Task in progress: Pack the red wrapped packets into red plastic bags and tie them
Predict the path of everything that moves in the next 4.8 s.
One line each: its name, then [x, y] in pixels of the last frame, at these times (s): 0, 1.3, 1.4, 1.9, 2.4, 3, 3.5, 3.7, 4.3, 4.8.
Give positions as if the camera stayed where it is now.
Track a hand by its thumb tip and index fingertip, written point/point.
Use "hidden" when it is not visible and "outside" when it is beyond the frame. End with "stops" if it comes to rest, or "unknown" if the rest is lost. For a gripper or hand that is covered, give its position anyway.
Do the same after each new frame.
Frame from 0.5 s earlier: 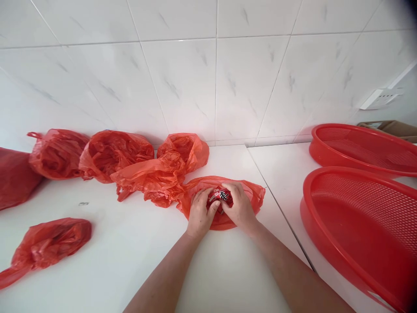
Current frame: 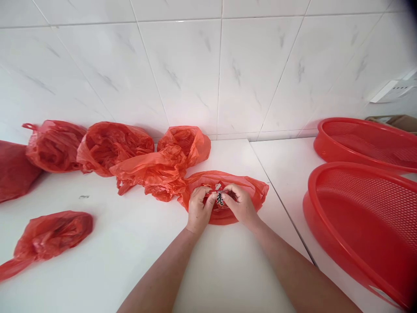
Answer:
red packet with black and white lettering: [220, 199] [225, 197] [225, 197] [226, 194] [239, 186] [235, 189] hidden hidden hidden hidden
red packet with white ends: hidden hidden hidden hidden [221, 196] [220, 194] [219, 192] [219, 198] [218, 200] [233, 187]
left hand: [216, 194]/[215, 194] [230, 206]/[224, 201] [230, 206]/[224, 202] [220, 199]/[220, 204] [219, 197]/[216, 188] [213, 195]/[215, 193] [214, 195]/[214, 190] [213, 193]/[214, 189] [208, 190]/[209, 194] [207, 191]/[208, 188]
right hand: [223, 194]/[223, 195] [230, 188]/[235, 199] [229, 188]/[235, 199] [232, 186]/[234, 196] [243, 179]/[240, 182] [238, 183]/[232, 182] [227, 190]/[227, 198] [226, 193]/[229, 203] [225, 195]/[236, 204] [236, 186]/[239, 191]

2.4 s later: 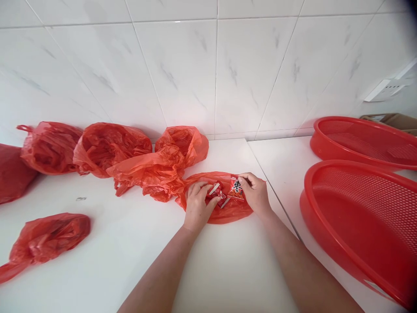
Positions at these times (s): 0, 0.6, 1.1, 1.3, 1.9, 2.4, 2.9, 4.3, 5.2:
red packet with white ends: [220, 195] [218, 193] [217, 191] [217, 197] [216, 199] [231, 186] [231, 193] [229, 192] [220, 193]
red packet with round logo: hidden hidden hidden [217, 186] [217, 186] [217, 186] hidden [205, 191] [212, 195]
left hand: [218, 197]/[214, 187] [211, 194]/[213, 193] [212, 194]/[212, 190] [211, 192]/[212, 188] [206, 190]/[207, 193] [205, 191]/[206, 187] [215, 199]/[219, 187] [205, 189]/[206, 187] [208, 189]/[209, 191]
right hand: [241, 178]/[238, 181] [235, 182]/[229, 181] [225, 189]/[225, 197] [223, 192]/[227, 202] [223, 194]/[234, 203] [234, 185]/[236, 190] [236, 189]/[243, 195] [232, 187]/[239, 196] [218, 197]/[227, 205]

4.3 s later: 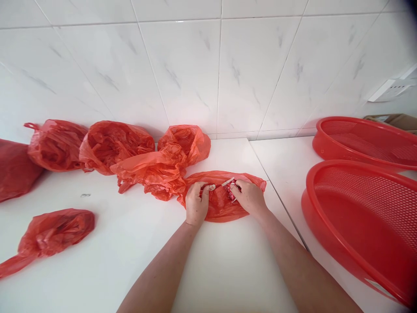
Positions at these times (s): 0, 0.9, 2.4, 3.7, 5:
red packet with white ends: [231, 190] [222, 189] [222, 189] hidden hidden
red packet with round logo: [207, 189] [214, 193] [227, 184] [231, 182] [231, 182]
left hand: [207, 187]/[208, 185] [210, 188]/[210, 189] [210, 191]/[212, 186] [215, 190]/[214, 199] [216, 191]/[215, 188]
right hand: [233, 185]/[240, 195] [220, 195]/[228, 203] [233, 186]/[240, 193] [221, 192]/[224, 198] [222, 198]/[229, 201]

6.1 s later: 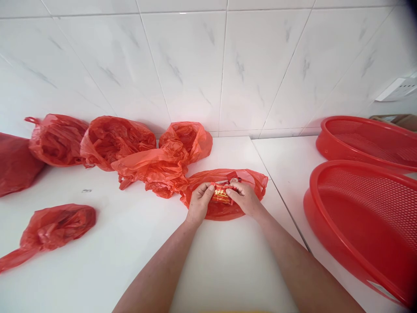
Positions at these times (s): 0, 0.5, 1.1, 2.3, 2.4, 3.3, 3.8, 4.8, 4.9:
red and gold wrapped packet: [221, 194] [221, 197] [220, 193] [222, 195] [221, 194] [214, 191] [213, 188] stops
left hand: [214, 187]/[218, 189] [218, 190]/[217, 196] [220, 192]/[219, 190] [218, 189]/[218, 191] [217, 189]/[217, 190] [205, 184]/[207, 183] [216, 191]/[211, 178] [206, 190]/[203, 173] [204, 190]/[203, 173]
right hand: [227, 190]/[231, 196] [227, 195]/[236, 198] [227, 193]/[235, 198] [228, 192]/[232, 197] [227, 192]/[231, 196] [229, 186]/[227, 189] [227, 189]/[236, 197] [226, 197]/[223, 187] [226, 196]/[222, 185]

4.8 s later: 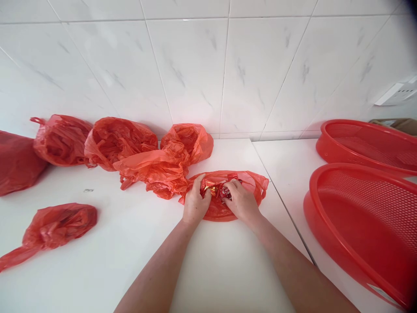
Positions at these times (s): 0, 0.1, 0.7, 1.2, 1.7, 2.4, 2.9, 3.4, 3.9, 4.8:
red packet with white ends: [225, 192] [226, 192] [226, 184] [232, 183] [220, 191] [219, 193] [216, 193] [218, 194] [218, 193] [215, 191]
left hand: [206, 191]/[204, 175] [205, 191]/[204, 175] [203, 191]/[206, 174] [213, 190]/[208, 173] [217, 190]/[215, 190] [219, 192]/[215, 194] [215, 189]/[214, 194] [212, 186]/[213, 197] [216, 190]/[214, 195] [211, 188]/[208, 194]
right hand: [226, 198]/[223, 188] [226, 198]/[223, 187] [229, 189]/[232, 184] [237, 184]/[232, 184] [231, 182]/[224, 188] [225, 193]/[225, 194] [219, 198]/[222, 197] [220, 198]/[222, 199] [222, 195]/[222, 196] [236, 189]/[237, 183]

